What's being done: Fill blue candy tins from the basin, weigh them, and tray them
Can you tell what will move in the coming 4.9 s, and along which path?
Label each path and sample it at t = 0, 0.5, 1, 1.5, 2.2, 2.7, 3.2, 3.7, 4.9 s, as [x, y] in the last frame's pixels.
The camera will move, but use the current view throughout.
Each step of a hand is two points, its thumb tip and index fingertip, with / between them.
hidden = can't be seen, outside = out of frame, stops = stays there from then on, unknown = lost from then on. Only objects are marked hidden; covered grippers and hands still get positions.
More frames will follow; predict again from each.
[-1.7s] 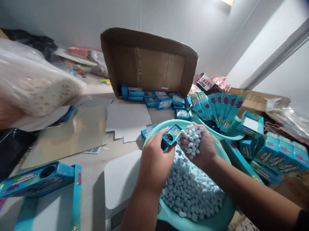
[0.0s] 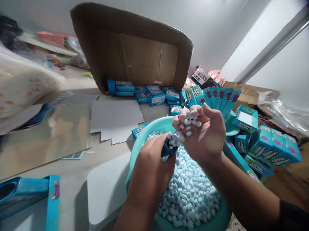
blue candy tin: [168, 146] [166, 145] [159, 149] [157, 150] [163, 141] [163, 141] [165, 142] [159, 147] [160, 139]
handful of pale blue candies: [188, 124] [173, 137] hidden hidden hidden hidden hidden hidden hidden
left hand: [173, 148]/[175, 134] [171, 147]/[169, 132] [169, 147]/[166, 135] [167, 145]/[167, 138] [167, 145]/[164, 132] [169, 145]/[161, 131] [170, 145]/[163, 131] [171, 145]/[166, 133] [167, 144]/[158, 131]
right hand: [210, 98]/[195, 117] [179, 114]/[174, 123] [166, 133]/[168, 142] [164, 142]/[159, 144] [167, 136]/[165, 128] [178, 161]/[171, 153] [179, 125]/[175, 119] [167, 144]/[163, 139] [171, 153]/[168, 147]

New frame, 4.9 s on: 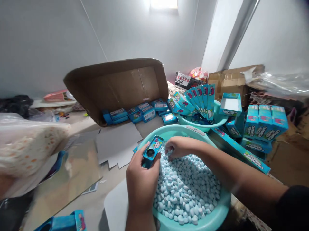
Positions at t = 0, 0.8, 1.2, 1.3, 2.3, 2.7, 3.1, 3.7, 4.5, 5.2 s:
blue candy tin: [152, 151] [153, 159] [149, 162] [149, 162] [152, 157] [154, 154] [155, 152] [141, 167] [120, 190] [120, 188]
left hand: [158, 153]/[149, 145] [160, 155]/[159, 150] [156, 160]/[158, 150] [156, 160]/[158, 150] [161, 154]/[155, 145] [162, 153]/[153, 144] [162, 154]/[152, 145] unknown
right hand: [170, 160]/[166, 154] [150, 148]/[147, 147] [148, 158]/[144, 161] [149, 158]/[144, 161] [164, 146]/[148, 149] [158, 144]/[155, 147] [161, 129]/[157, 127] [163, 161]/[162, 152] [164, 149]/[163, 149] [162, 148]/[162, 148]

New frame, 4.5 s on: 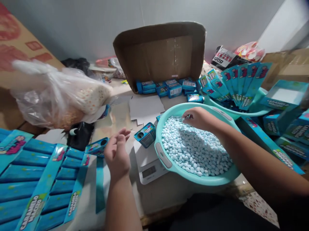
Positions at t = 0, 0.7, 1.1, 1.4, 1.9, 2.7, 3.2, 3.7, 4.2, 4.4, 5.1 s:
blue candy tin: [146, 135] [146, 135] [148, 123] [171, 111] [170, 108] [144, 141] [144, 141] [144, 141] [135, 130] [137, 131] [178, 108]
left hand: [122, 134]/[124, 130] [146, 139]/[136, 129] [152, 131]/[149, 117] [169, 120]/[181, 111] [166, 115]/[178, 107] [140, 140]/[130, 123] [124, 135]/[127, 124] [132, 139]/[126, 122] [142, 137]/[132, 124] [142, 140]/[133, 125] [179, 117]/[187, 113]
right hand: [184, 121]/[183, 121] [182, 120]/[182, 121] [180, 105]/[175, 115] [183, 105]/[173, 113] [185, 102]/[178, 112] [173, 136]/[172, 118] [177, 131]/[173, 119] [181, 124]/[175, 121] [167, 111]/[164, 111] [165, 111]/[161, 115] [185, 100]/[178, 104]

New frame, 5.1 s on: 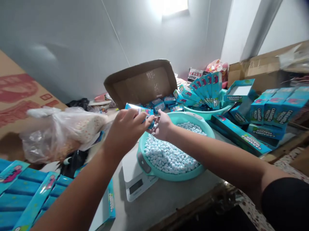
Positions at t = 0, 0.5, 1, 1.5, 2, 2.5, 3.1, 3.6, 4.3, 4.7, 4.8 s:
blue candy tin: [141, 116] [125, 145] [127, 154] [127, 154] [127, 152] [128, 154] [128, 154] [131, 152] [129, 153] stops
left hand: [145, 123]/[154, 119] [129, 147]/[122, 142] [95, 147]/[101, 140] [101, 144]/[110, 141] [132, 154]/[129, 145] [97, 144]/[114, 144] [93, 145]/[109, 144] [126, 151]/[130, 148] [118, 149]/[120, 146] [106, 149]/[111, 146] [108, 149]/[112, 146]
right hand: [158, 111]/[149, 115] [148, 110]/[152, 123] [154, 140]/[156, 136] [158, 139]/[157, 138] [150, 134]/[150, 134] [120, 149]/[121, 149] [154, 146]/[155, 141] [155, 144]/[151, 146] [132, 138]/[131, 140] [123, 147]/[121, 147] [124, 146]/[119, 146]

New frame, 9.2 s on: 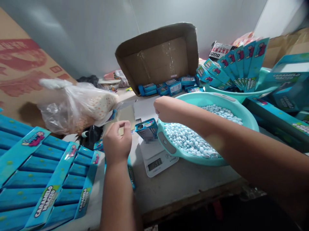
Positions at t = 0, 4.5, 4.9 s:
left hand: [128, 123]/[128, 123] [139, 122]/[130, 113] [108, 119]/[111, 118]
right hand: [163, 114]/[156, 113] [171, 130]/[170, 124] [173, 126]/[167, 124]

